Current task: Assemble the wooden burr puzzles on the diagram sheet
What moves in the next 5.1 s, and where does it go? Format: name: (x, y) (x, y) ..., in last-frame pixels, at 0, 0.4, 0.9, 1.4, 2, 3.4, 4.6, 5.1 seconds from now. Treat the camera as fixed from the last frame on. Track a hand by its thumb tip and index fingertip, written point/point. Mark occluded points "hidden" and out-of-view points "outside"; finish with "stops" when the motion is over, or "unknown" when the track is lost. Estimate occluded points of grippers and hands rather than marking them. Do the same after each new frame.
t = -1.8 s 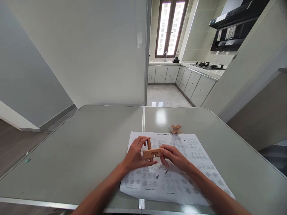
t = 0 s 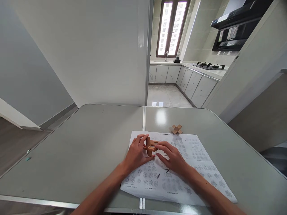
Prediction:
wooden slat with oblong slot: (151, 148) (151, 151) (151, 151) (151, 151) (150, 152) (148, 153) (150, 159) (151, 159)
left hand: (153, 156)/(150, 135) (154, 158)/(151, 137) (154, 158)/(151, 137) (153, 157)/(151, 137) (152, 153)/(148, 134) (149, 152)/(146, 133) (151, 146)/(149, 143) (151, 146)/(149, 143)
right hand: (159, 153)/(155, 148) (158, 153)/(156, 152) (158, 153)/(154, 152) (159, 153)/(154, 153) (159, 154)/(154, 154) (157, 154)/(153, 154) (153, 160)/(153, 160) (153, 160)/(154, 160)

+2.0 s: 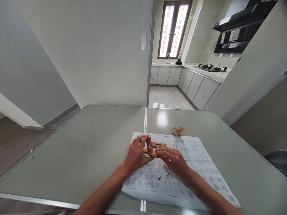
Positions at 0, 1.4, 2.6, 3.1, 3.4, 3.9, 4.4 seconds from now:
wooden slat with oblong slot: (151, 153) (149, 155) (152, 160) stops
left hand: (153, 154)/(150, 135) (151, 153)/(148, 134) (152, 148)/(150, 144) stops
right hand: (161, 155)/(155, 155) (158, 156)/(154, 155) (154, 162)/(155, 161) stops

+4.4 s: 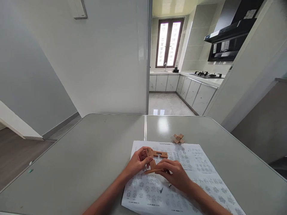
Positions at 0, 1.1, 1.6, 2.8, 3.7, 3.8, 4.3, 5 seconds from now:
wooden slat with T-shaped notch: (159, 154) (159, 154) (159, 154) (159, 154) (159, 154) (159, 154) (159, 154) (159, 165)
wooden slat with oblong slot: (154, 171) (155, 172) (154, 172) (167, 149) (163, 153) (163, 153) (162, 154) (162, 160)
notched wooden slat: (152, 159) (152, 160) (152, 160) (149, 156) (154, 166) (154, 166) (155, 166) (155, 170)
left hand: (154, 157)/(153, 153) (155, 158)/(154, 152) (155, 158)/(154, 151) (150, 150)/(148, 153) (151, 159)/(146, 162) (151, 159)/(147, 162) (151, 160)/(146, 163) (164, 184)/(165, 159)
right hand: (157, 172)/(157, 171) (157, 173)/(158, 173) (157, 174)/(158, 173) (169, 148)/(167, 147) (165, 151)/(162, 151) stops

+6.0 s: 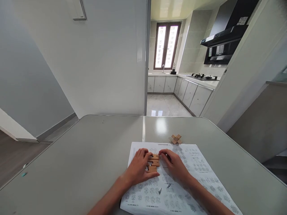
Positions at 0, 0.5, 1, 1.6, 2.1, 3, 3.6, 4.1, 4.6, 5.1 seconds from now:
wooden slat with T-shaped notch: (152, 162) (147, 157) (141, 152) (141, 152) (141, 152) (141, 151) (141, 152) (141, 151) (140, 150) (141, 153)
wooden slat with oblong slot: (153, 157) (147, 152) (141, 147) stops
notched wooden slat: (149, 169) (145, 163) (140, 158) stops
left hand: (158, 177)/(154, 157) (155, 168)/(149, 152) (148, 158)/(141, 147) (148, 159)/(142, 147) (148, 159)/(141, 147) (145, 155)/(141, 143) (148, 160)/(144, 145) (146, 159)/(143, 144) (139, 148)/(139, 142) (140, 148)/(141, 147)
right hand: (162, 154)/(159, 155) (166, 149)/(164, 155) (174, 143)/(169, 147) (175, 143)/(169, 148) (173, 143)/(169, 148) stops

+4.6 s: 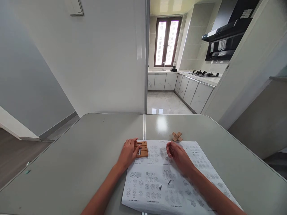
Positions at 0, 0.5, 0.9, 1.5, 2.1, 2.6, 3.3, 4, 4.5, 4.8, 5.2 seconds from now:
wooden slat with T-shaped notch: (140, 148) (141, 151) (141, 151) (141, 151) (141, 151) (141, 151) (141, 151) (142, 153) stops
wooden slat with oblong slot: (140, 143) (140, 145) (141, 147) (141, 147) (141, 148) (140, 147) (140, 148) (143, 151) stops
notched wooden slat: (140, 153) (141, 155) (141, 155) (141, 155) (141, 155) (141, 155) (141, 155) (142, 158) stops
left hand: (139, 146)/(139, 140) (140, 146)/(142, 145) (142, 147)/(141, 148) (143, 149)/(141, 146) (144, 150)/(142, 147) (144, 150)/(141, 148) (143, 149)/(142, 150) (143, 153)/(147, 151) (146, 164)/(147, 145) (145, 162)/(146, 147) (145, 161)/(146, 149)

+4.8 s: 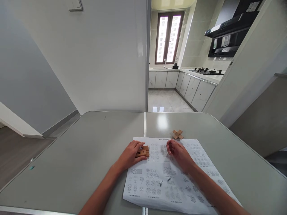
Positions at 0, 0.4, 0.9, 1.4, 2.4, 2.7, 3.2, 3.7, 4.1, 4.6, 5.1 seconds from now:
wooden slat with oblong slot: (143, 148) (142, 148) (142, 150) (144, 151) (141, 150) (139, 149) (139, 148) (140, 148) (147, 149) (151, 150) (154, 151)
notched wooden slat: (142, 155) (142, 155) (142, 154) (143, 154) (141, 155) (140, 154) (140, 153) (140, 152) (146, 152) (151, 154) (153, 154)
left hand: (146, 159)/(146, 145) (146, 158)/(146, 147) (146, 158)/(148, 149) (146, 158)/(149, 148) (144, 159)/(142, 148) (138, 156)/(139, 146) (139, 154)/(140, 145) (140, 153)/(141, 146) (147, 153)/(150, 145) (149, 153)/(152, 146) (156, 157)/(155, 160)
right hand: (172, 140)/(168, 145) (172, 140)/(168, 145) (171, 140)/(168, 145) (172, 140)/(168, 145) (171, 140)/(168, 146) (171, 141)/(168, 146) (171, 140)/(168, 146) (171, 141)/(168, 146) (154, 146)/(151, 149) (155, 151)/(157, 153) (154, 152)/(161, 155)

